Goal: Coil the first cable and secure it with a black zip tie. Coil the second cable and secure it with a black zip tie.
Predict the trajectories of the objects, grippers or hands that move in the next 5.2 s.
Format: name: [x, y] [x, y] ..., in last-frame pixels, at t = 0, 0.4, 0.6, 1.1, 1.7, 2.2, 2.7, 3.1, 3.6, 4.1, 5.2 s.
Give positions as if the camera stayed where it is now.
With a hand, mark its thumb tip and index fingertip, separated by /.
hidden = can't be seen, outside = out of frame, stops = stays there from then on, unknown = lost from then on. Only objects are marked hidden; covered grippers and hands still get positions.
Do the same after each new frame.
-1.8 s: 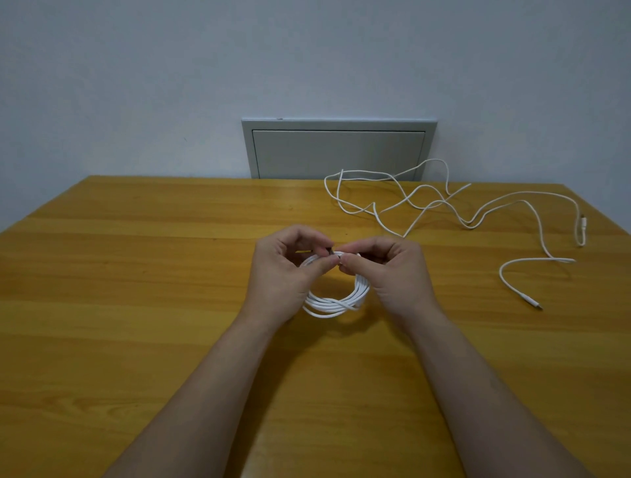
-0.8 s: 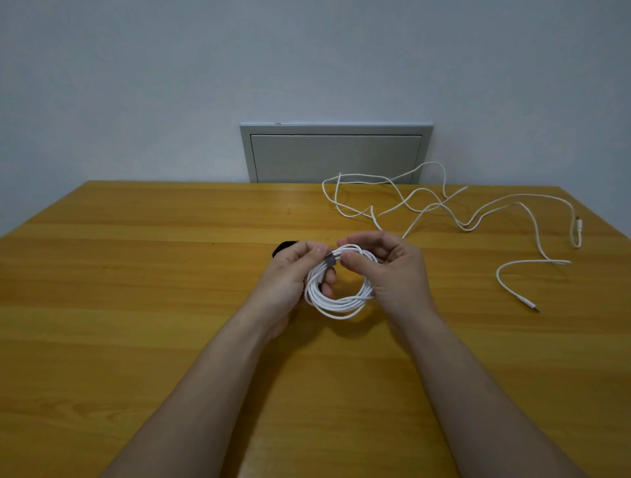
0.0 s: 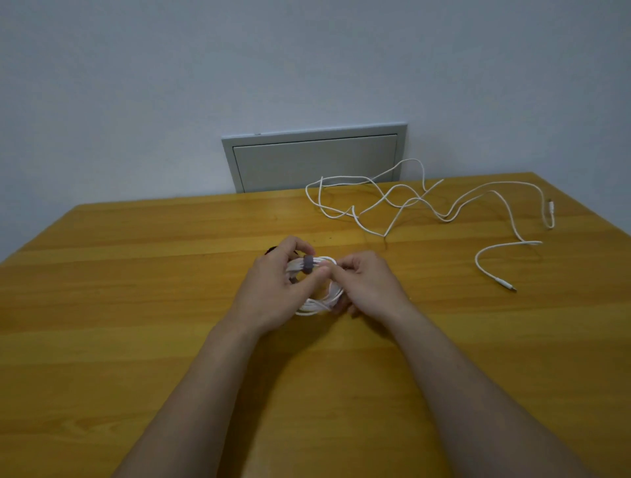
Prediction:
coiled white cable with gray strap: [315, 286] [277, 299] [211, 282] [189, 283] stops
long white charging cable: [426, 202] [426, 202] [426, 202] [426, 202] [438, 206] [414, 201] [406, 217] [409, 218] [406, 223] stops
left hand: [333, 272]/[317, 254] [290, 326]/[276, 272] [233, 292]/[200, 259] [279, 266]/[256, 246] [388, 276]/[391, 281] [338, 261]/[347, 251] [320, 249]/[336, 265] [336, 261]/[350, 255] [311, 244]/[302, 228] [310, 234]/[318, 251] [315, 240]/[296, 278]
right hand: [320, 261]/[324, 281] [274, 273]/[273, 295] [254, 279]/[258, 269] [400, 269]/[399, 249] [390, 291]/[399, 263] [357, 237]/[363, 211] [337, 243]/[337, 240] [354, 246]/[353, 259] [318, 296]/[314, 297] [334, 249]/[348, 226] [370, 237]/[389, 258]

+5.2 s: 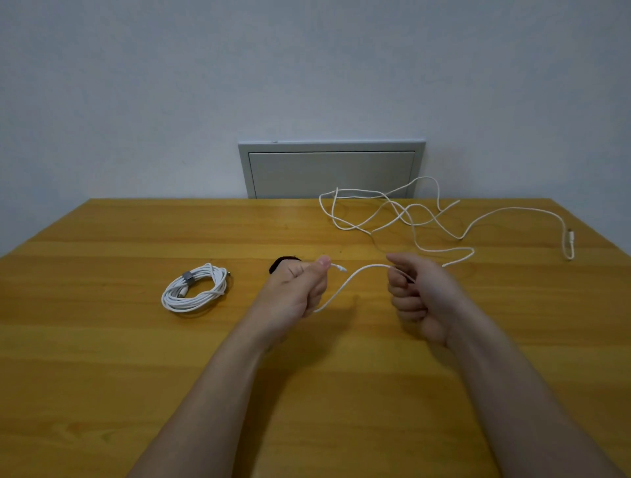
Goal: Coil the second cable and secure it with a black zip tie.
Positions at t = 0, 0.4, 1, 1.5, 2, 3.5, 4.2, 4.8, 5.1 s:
long white charging cable: [419, 246] [409, 246] [403, 247] [410, 250] [403, 245] [401, 243] [406, 245] [393, 248] [387, 256]
left hand: [327, 256]/[305, 294] [332, 261]/[348, 299] [304, 242]/[337, 239] [307, 242]/[331, 242] [322, 254]/[336, 289] [313, 274]/[333, 235] [314, 247]/[343, 274] [332, 274]/[321, 293] [324, 251]/[319, 231]
right hand: [384, 256]/[403, 280] [351, 264]/[345, 288] [314, 294]/[329, 338] [335, 310]/[361, 304] [385, 267]/[378, 267] [314, 289]/[343, 337] [339, 298]/[373, 295] [386, 257]/[403, 288] [349, 265]/[333, 301]

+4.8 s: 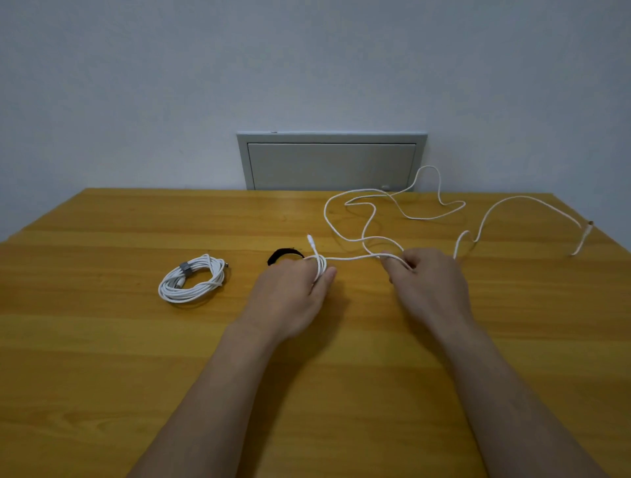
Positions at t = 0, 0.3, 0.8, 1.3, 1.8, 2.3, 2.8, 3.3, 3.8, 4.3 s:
long white charging cable: [392, 240] [387, 248] [379, 249] [379, 250] [374, 248] [365, 249] [351, 252] [373, 250] [381, 247] [372, 262]
left hand: [331, 266]/[320, 285] [323, 243]/[318, 222] [324, 254]/[322, 213] [312, 257]/[326, 214] [321, 240]/[296, 271] [315, 241]/[307, 279] [330, 246]/[307, 277] [345, 267]/[364, 288] [344, 313]/[356, 344] [349, 285]/[350, 287]
right hand: [385, 249]/[402, 281] [348, 256]/[332, 293] [323, 287]/[312, 308] [323, 282]/[329, 311] [341, 262]/[326, 264] [342, 264]/[341, 276] [343, 266]/[346, 276] [350, 306]/[358, 305] [350, 294]/[369, 278] [349, 259]/[381, 276]

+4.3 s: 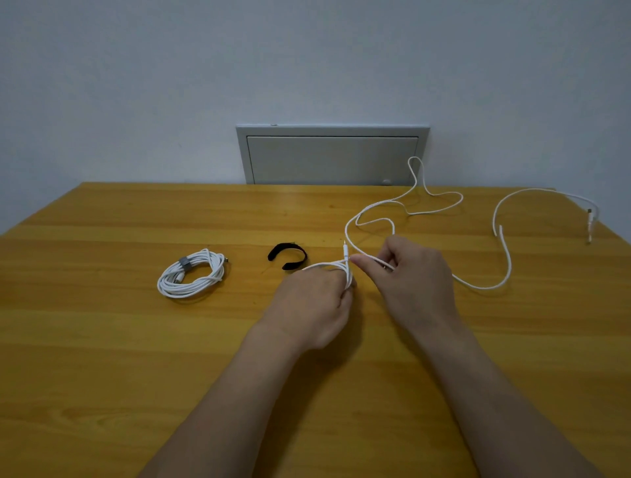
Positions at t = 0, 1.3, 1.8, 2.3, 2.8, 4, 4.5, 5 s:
long white charging cable: [375, 256] [368, 250] [370, 251] [377, 247] [391, 249] [392, 247] [384, 246] [380, 246]
left hand: [351, 280]/[352, 282] [302, 225]/[311, 232] [311, 226]/[303, 254] [326, 239]/[297, 271] [338, 249]/[308, 280] [329, 265]/[323, 284] [335, 245]/[336, 256] [318, 235]/[333, 248]
right hand: [351, 253]/[384, 271] [330, 281]/[332, 301] [351, 278]/[362, 291] [356, 268]/[362, 279] [349, 259]/[394, 283] [347, 266]/[348, 276] [334, 272]/[342, 287] [328, 275]/[333, 301]

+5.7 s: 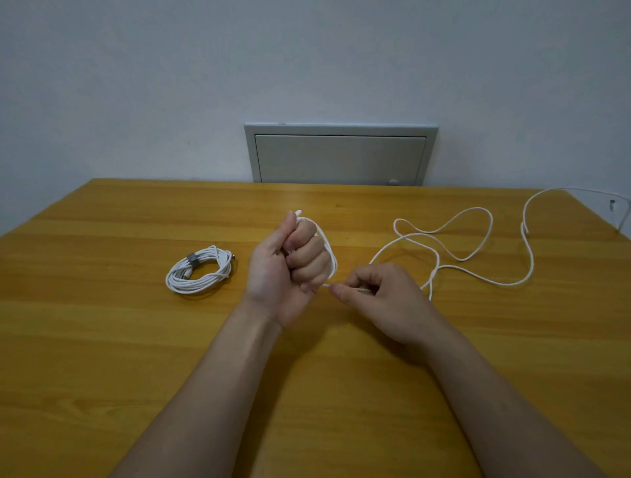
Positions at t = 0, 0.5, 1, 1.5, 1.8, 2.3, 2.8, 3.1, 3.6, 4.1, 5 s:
long white charging cable: [383, 249] [405, 253] [413, 250] [417, 248] [422, 245] [421, 248] [407, 248] [410, 253] [399, 253] [396, 253] [403, 254]
left hand: [299, 215]/[290, 248] [310, 220]/[289, 256] [324, 232]/[301, 265] [347, 253]/[319, 278] [349, 241]/[329, 292] [357, 251]/[346, 292] [361, 249]/[340, 279] [351, 249]/[341, 270] [324, 252]/[337, 248] [292, 216]/[303, 243] [300, 219]/[289, 256]
right hand: [333, 288]/[353, 304] [345, 278]/[369, 296] [356, 266]/[372, 294] [379, 255]/[370, 265] [373, 252]/[366, 259] [363, 264]/[357, 264] [353, 271]/[344, 263] [348, 275]/[337, 254] [338, 284]/[334, 280] [352, 271]/[343, 283] [350, 286]/[345, 283]

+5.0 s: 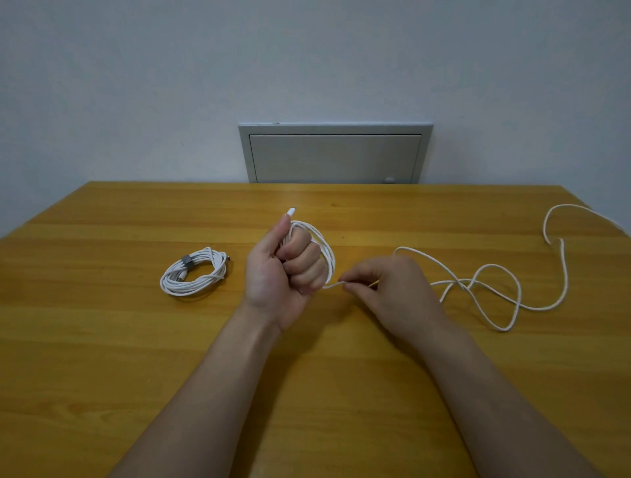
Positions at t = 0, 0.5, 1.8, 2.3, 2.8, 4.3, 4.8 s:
long white charging cable: [396, 252] [389, 270] [399, 250] [382, 247] [393, 260] [376, 364] [350, 335]
left hand: [292, 219]/[281, 257] [335, 246]/[303, 271] [352, 247]/[344, 241] [266, 181]/[285, 192] [222, 198]/[245, 204] [229, 223]/[267, 246] [246, 209]/[285, 236]
right hand: [344, 285]/[339, 283] [379, 262]/[371, 256] [348, 283]/[339, 262] [407, 271]/[413, 265] [449, 279]/[436, 279] [502, 320]/[517, 335] [366, 358]/[376, 360]

